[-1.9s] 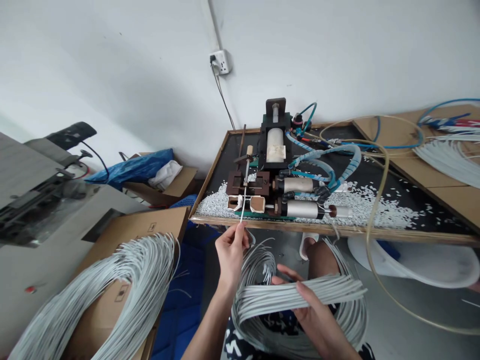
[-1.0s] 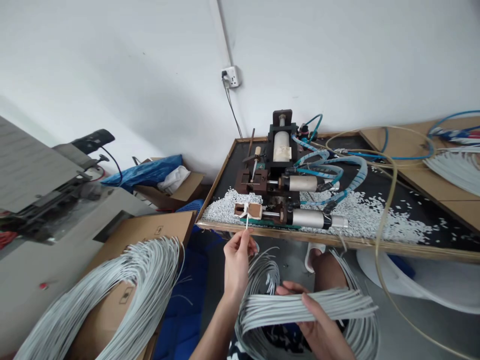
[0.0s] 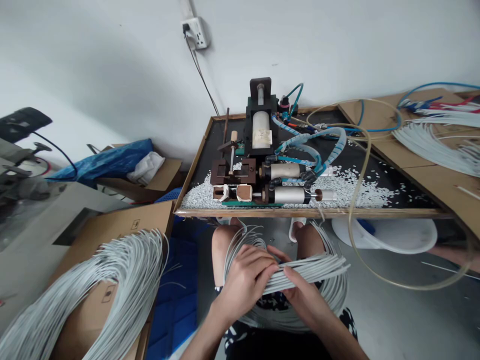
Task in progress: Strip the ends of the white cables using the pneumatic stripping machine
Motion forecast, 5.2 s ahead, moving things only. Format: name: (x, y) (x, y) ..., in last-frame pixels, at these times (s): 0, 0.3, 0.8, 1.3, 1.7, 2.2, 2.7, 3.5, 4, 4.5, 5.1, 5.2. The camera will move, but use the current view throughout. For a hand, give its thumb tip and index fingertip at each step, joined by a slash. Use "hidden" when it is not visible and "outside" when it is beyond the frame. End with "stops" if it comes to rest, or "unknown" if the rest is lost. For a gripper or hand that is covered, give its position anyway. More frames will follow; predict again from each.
single white cable: hidden (263, 246) (223, 216) (229, 206) (228, 205) (227, 210) hidden hidden hidden hidden hidden hidden
single white cable: hidden hidden hidden hidden hidden hidden hidden (216, 217) (228, 218) (226, 218) stops
left hand: (276, 264)/(282, 269) (256, 250)/(262, 251) (222, 220)/(233, 228) (234, 208)/(240, 216) (231, 207)/(237, 213) (230, 211)/(237, 212) (267, 255)/(275, 247) (214, 222)/(226, 228) (231, 223)/(237, 229) (230, 220)/(235, 228) (227, 222)/(233, 228) (224, 224)/(231, 225)
right hand: (284, 264)/(273, 249) (284, 264)/(271, 258) (285, 266)/(272, 262) (286, 265)/(274, 263) (287, 265)/(275, 263) (287, 268)/(275, 265) (284, 265)/(275, 258) stops

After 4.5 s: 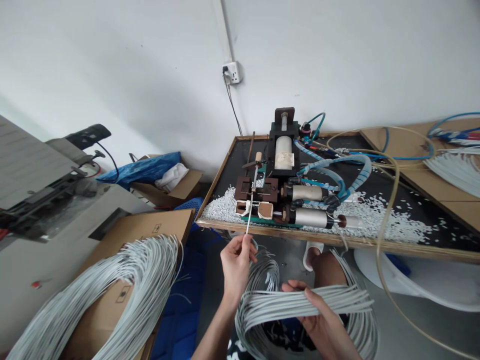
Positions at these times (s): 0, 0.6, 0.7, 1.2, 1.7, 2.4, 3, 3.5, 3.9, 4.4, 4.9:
single white cable: hidden hidden hidden hidden hidden (258, 245) (246, 224) (248, 223) (248, 222) (246, 229) hidden
left hand: (252, 234)/(255, 242) (248, 235)/(253, 242) (246, 237)/(251, 239) (285, 274)/(292, 263) (301, 286)/(310, 291) (254, 245)/(261, 254) (247, 227)/(253, 234) (251, 227)/(255, 234) (250, 226)/(254, 232) (245, 233)/(251, 234) (282, 282)/(289, 273)

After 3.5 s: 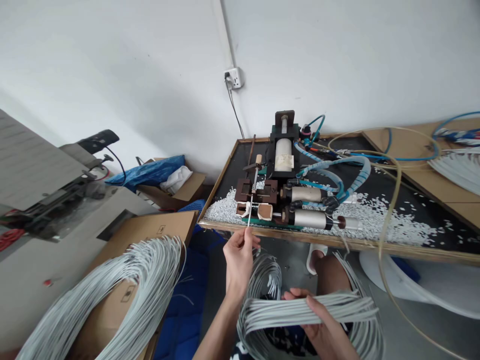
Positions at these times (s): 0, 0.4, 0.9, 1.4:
left hand: (252, 228)/(256, 235) (250, 227)/(255, 233) (245, 234)/(252, 235) (281, 283)/(289, 274)
right hand: (308, 294)/(293, 291) (308, 293)/(293, 291) (308, 293)/(294, 290) (302, 293)/(291, 280)

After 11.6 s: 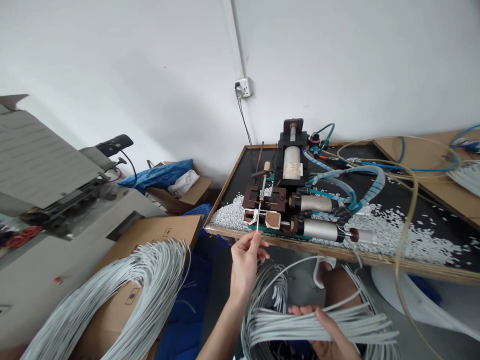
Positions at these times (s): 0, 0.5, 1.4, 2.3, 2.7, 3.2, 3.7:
coiled bundle of white cables: (315, 327) (316, 328) (325, 323) (315, 328) (315, 326) (311, 324) (311, 327)
left hand: (261, 232)/(263, 233) (260, 231)/(263, 233) (313, 309)/(323, 315) (263, 242)/(266, 246) (262, 240)/(265, 246) (259, 239)/(262, 243) (261, 240)/(263, 241)
right hand: (317, 308)/(304, 310) (318, 308)/(305, 310) (317, 303)/(301, 284) (316, 306)/(299, 305) stops

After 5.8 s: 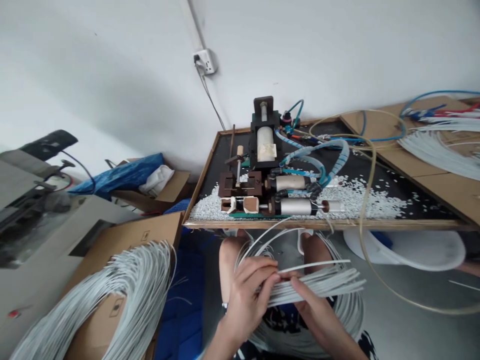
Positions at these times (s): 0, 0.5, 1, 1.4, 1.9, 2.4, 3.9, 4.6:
single white cable: (283, 271) (243, 239) (236, 226) (236, 224) (234, 243) hidden hidden hidden
single white cable: hidden hidden hidden hidden hidden (291, 270) (245, 231) (239, 229)
left hand: (276, 275)/(283, 273) (237, 244)/(246, 244) (240, 230)/(245, 240) (241, 228)/(245, 235) (238, 247)/(241, 239) (283, 272)/(291, 277) (250, 236)/(249, 240) (244, 234)/(244, 237)

